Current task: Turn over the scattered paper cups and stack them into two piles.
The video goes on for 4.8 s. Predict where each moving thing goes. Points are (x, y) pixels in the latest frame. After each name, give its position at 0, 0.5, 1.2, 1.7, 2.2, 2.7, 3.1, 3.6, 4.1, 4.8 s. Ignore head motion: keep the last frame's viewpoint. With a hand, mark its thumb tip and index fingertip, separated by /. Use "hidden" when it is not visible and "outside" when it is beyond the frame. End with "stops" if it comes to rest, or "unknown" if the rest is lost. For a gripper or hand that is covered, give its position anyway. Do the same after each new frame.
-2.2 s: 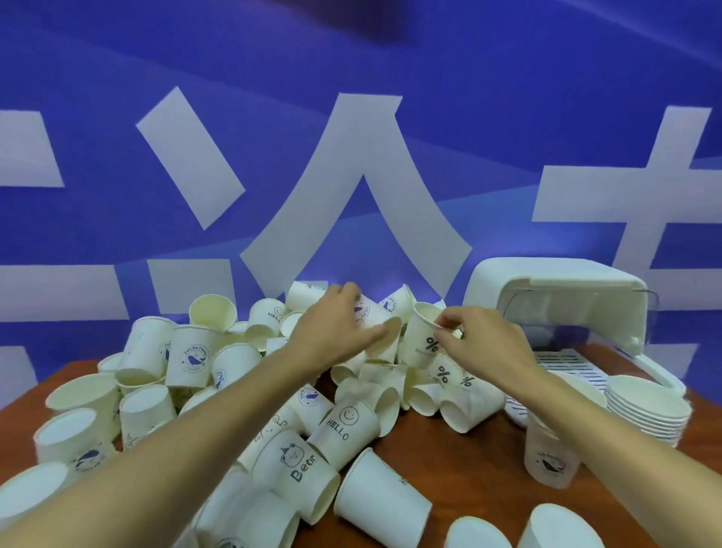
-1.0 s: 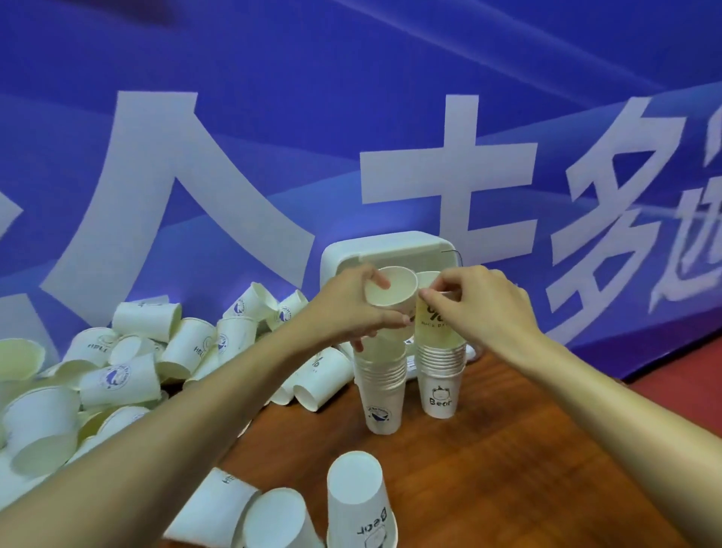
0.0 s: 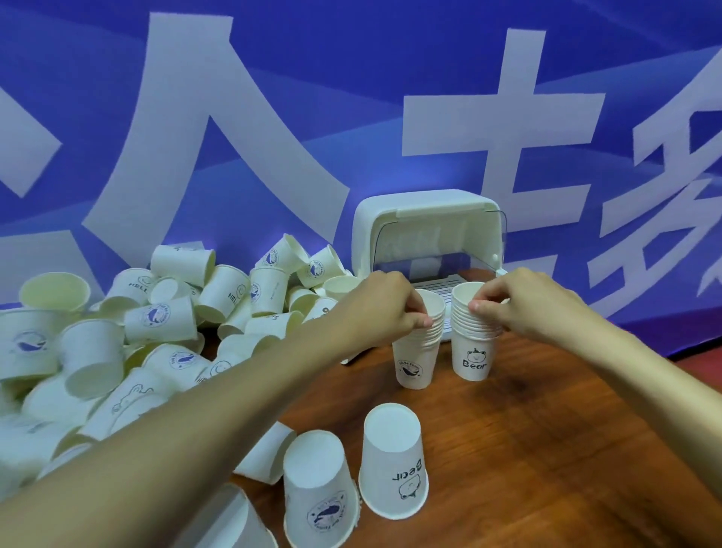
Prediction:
paper cup with whale logo: (319, 488) (319, 488) (321, 435) (345, 417) (416, 266) (421, 311) (415, 311) (394, 306) stops
paper cup with Bear drawing: (393, 460) (393, 460) (411, 460) (420, 398) (487, 262) (465, 302) stops
paper cup with Bear drawing: (226, 523) (226, 523) (226, 523) (226, 523) (226, 523) (226, 523) (226, 523) (226, 523) (224, 543) (240, 468)
white paper cup with small lettering: (265, 452) (265, 452) (265, 452) (265, 452) (265, 452) (265, 452) (265, 452) (265, 452) (287, 440) (322, 386)
left hand: (432, 317)/(426, 314) (375, 357)/(345, 364) (361, 456)/(322, 396) (362, 391)/(358, 373) (420, 257)/(410, 253) (423, 313)/(416, 314) (411, 314)/(402, 322) (295, 320)/(283, 328) outside/(216, 486) (259, 425)/(257, 411)
right hand: (466, 302)/(467, 305) (408, 325)/(413, 322) (381, 452)/(417, 405) (418, 375)/(417, 373) (500, 266)/(495, 260) (464, 299)/(459, 305) (467, 299)/(464, 313) (327, 394)/(317, 370) (210, 451)/(193, 419) (318, 392)/(331, 382)

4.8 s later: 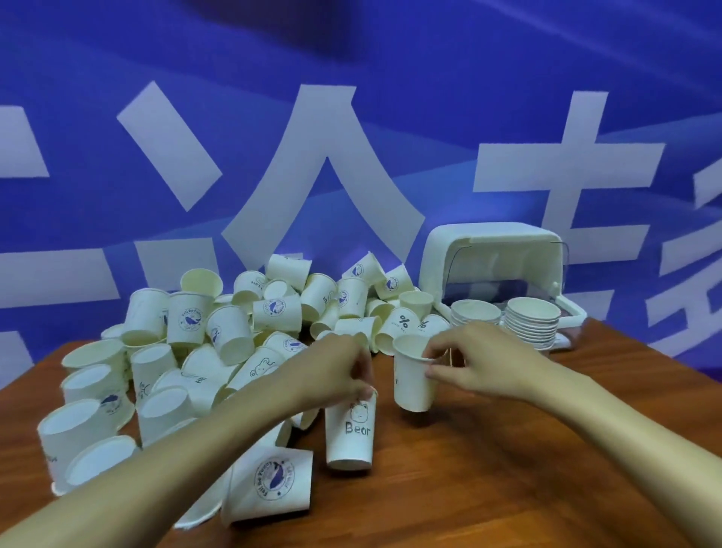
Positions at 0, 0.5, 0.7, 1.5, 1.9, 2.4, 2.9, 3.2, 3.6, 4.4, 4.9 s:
paper cup with Bear drawing: (351, 427) (475, 263) (482, 281) (477, 318) (478, 318) (480, 316) (482, 318) (480, 311) stops
white paper cup with small lettering: (414, 372) (532, 259) (548, 278) (520, 314) (522, 313) (519, 311) (519, 309) (514, 302) stops
paper cup with whale logo: (188, 318) (188, 318) (188, 318) (188, 318) (188, 318) (188, 318) (188, 318) (188, 318) (188, 318) (186, 315) (202, 304)
left hand: (375, 391)/(370, 381) (476, 257)/(478, 256) (489, 272)/(489, 275) (487, 312)/(475, 316) (487, 314)/(476, 315) (484, 314)/(472, 320) (484, 314)/(471, 322) (472, 305)/(456, 290) (224, 333)/(216, 324) (184, 305)/(177, 276) (198, 293)/(199, 296)
right hand: (424, 368)/(430, 365) (550, 262)/(542, 261) (566, 277)/(556, 277) (527, 315)/(522, 326) (527, 312)/(525, 327) (531, 314)/(535, 333) (530, 312)/(533, 334) (521, 284)/(510, 281) (310, 340)/(298, 334) (198, 331)/(203, 295) (219, 313)/(218, 308)

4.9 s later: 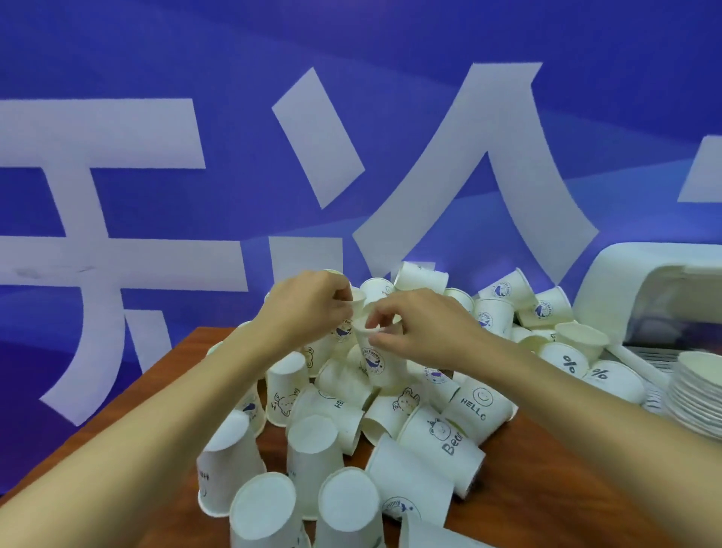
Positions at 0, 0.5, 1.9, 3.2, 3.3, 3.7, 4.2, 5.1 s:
paper cup with whale logo: (344, 316) (502, 296) (701, 376) (688, 363) stops
paper cup with whale logo: (381, 353) (547, 311) outside outside stops
white paper cup with round logo: (408, 484) (408, 484) (408, 484) (408, 484) (408, 484) (415, 482) (457, 396) outside
paper cup with Bear drawing: (442, 447) (442, 447) (442, 447) (442, 447) (442, 447) (451, 449) (527, 433) outside
left hand: (344, 304)/(344, 307) (516, 289)/(500, 290) (698, 373)/(685, 390) (424, 441)/(391, 428) (412, 438)/(367, 448) (413, 433)/(384, 428) (481, 375)/(455, 380) outside/(719, 479)
right hand: (370, 333)/(366, 325) (577, 310)/(581, 317) outside (456, 446)/(421, 396) (451, 444)/(406, 389) (446, 445)/(412, 401) (535, 427)/(532, 425) outside

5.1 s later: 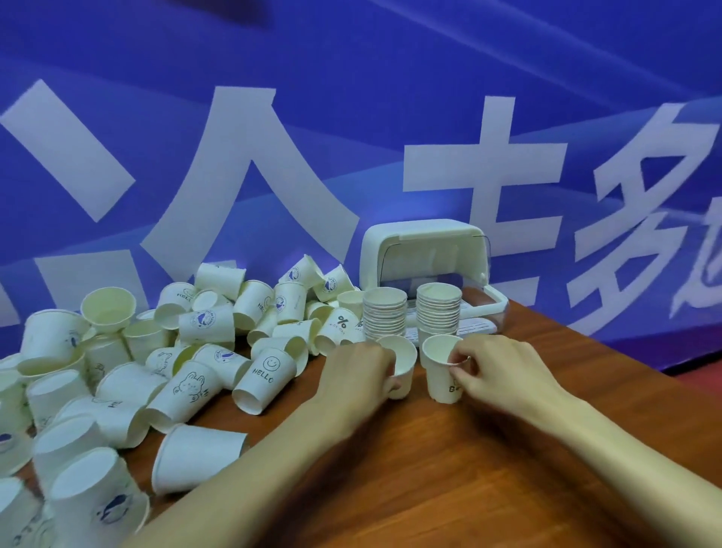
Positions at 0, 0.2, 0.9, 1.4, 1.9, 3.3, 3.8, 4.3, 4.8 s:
white paper cup with round logo: (396, 366) (395, 371) (383, 383) stops
paper cup with whale logo: (98, 497) (98, 497) (98, 497) (151, 454) (220, 462) (381, 319) (391, 355) (389, 365) (380, 363)
dented paper cup with whale logo: (197, 458) (197, 458) (197, 458) (230, 431) (263, 430) (438, 305) (439, 332) (436, 356) hidden
left hand: (404, 375)/(389, 368) (399, 375)/(388, 367) (205, 407)/(198, 379) (139, 473)/(124, 419) (228, 486)/(238, 407) (388, 318)/(380, 322) (399, 350)/(384, 364) (398, 360)/(386, 376) (332, 349)/(324, 345)
right hand: (452, 366)/(453, 365) (449, 369)/(448, 366) (280, 419)/(267, 398) (203, 429)/(179, 410) (231, 420)/(242, 420) (449, 309)/(447, 311) (440, 329)/(448, 338) (431, 354)/(437, 366) (357, 346)/(353, 342)

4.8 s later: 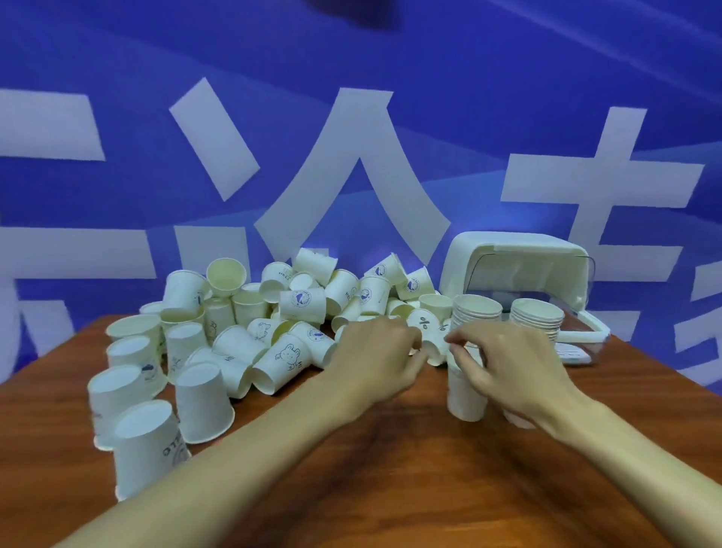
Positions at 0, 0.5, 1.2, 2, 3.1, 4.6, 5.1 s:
paper cup with HELLO smiley: (148, 449) (127, 469) (192, 475) (469, 310) (477, 373) hidden (470, 365)
white paper cup with black drawing: (203, 401) (203, 401) (279, 442) (520, 305) (527, 375) hidden hidden
paper cup with HELLO smiley: (118, 404) (118, 404) (118, 404) (118, 404) hidden (123, 417) (168, 394)
paper cup with HELLO lettering: (223, 371) (223, 371) (223, 371) (223, 371) (223, 371) (195, 380) (208, 365)
left hand: (431, 345)/(419, 341) (182, 400)/(160, 373) (207, 432)/(191, 390) (475, 317)/(469, 323) (486, 368)/(473, 380) (145, 427)/(123, 383) (143, 367)/(136, 391)
right hand: (455, 348)/(449, 343) (217, 394)/(203, 349) (258, 418)/(259, 376) (532, 310)/(528, 310) (523, 374)/(540, 396) (186, 388)/(180, 358) (197, 363)/(200, 355)

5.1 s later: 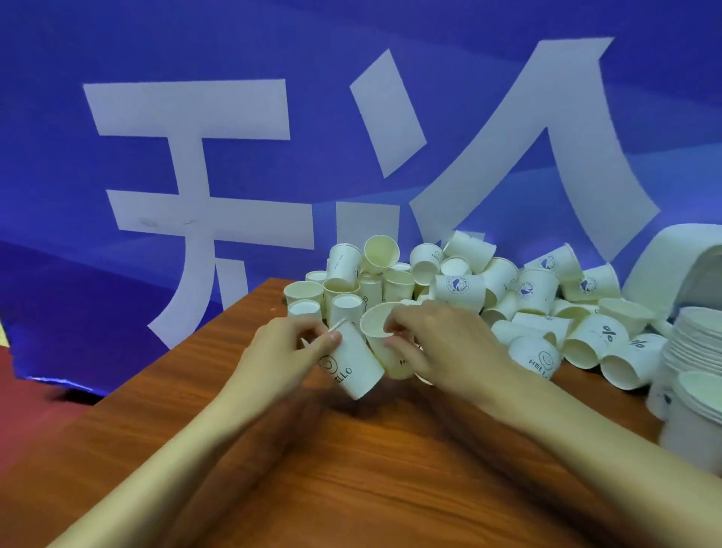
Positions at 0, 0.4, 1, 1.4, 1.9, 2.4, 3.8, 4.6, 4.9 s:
paper cup with HELLO smiley: (350, 359) (657, 318) outside outside outside outside hidden hidden hidden
paper cup with HELLO lettering: (391, 339) outside outside outside outside outside hidden hidden hidden
paper cup with rabbit drawing: (444, 349) (444, 349) (444, 349) (444, 349) (444, 349) (436, 363) outside outside outside
paper cup with HELLO smiley: (534, 358) (534, 358) (534, 358) (534, 358) (534, 364) (533, 370) outside outside outside
left hand: (337, 330)/(329, 351) (674, 312)/(655, 317) outside outside (579, 336)/(577, 325) (454, 344)/(456, 337) outside/(719, 421) outside outside
right hand: (386, 335)/(385, 328) outside outside outside (661, 369)/(651, 359) (524, 378)/(538, 340) outside outside outside

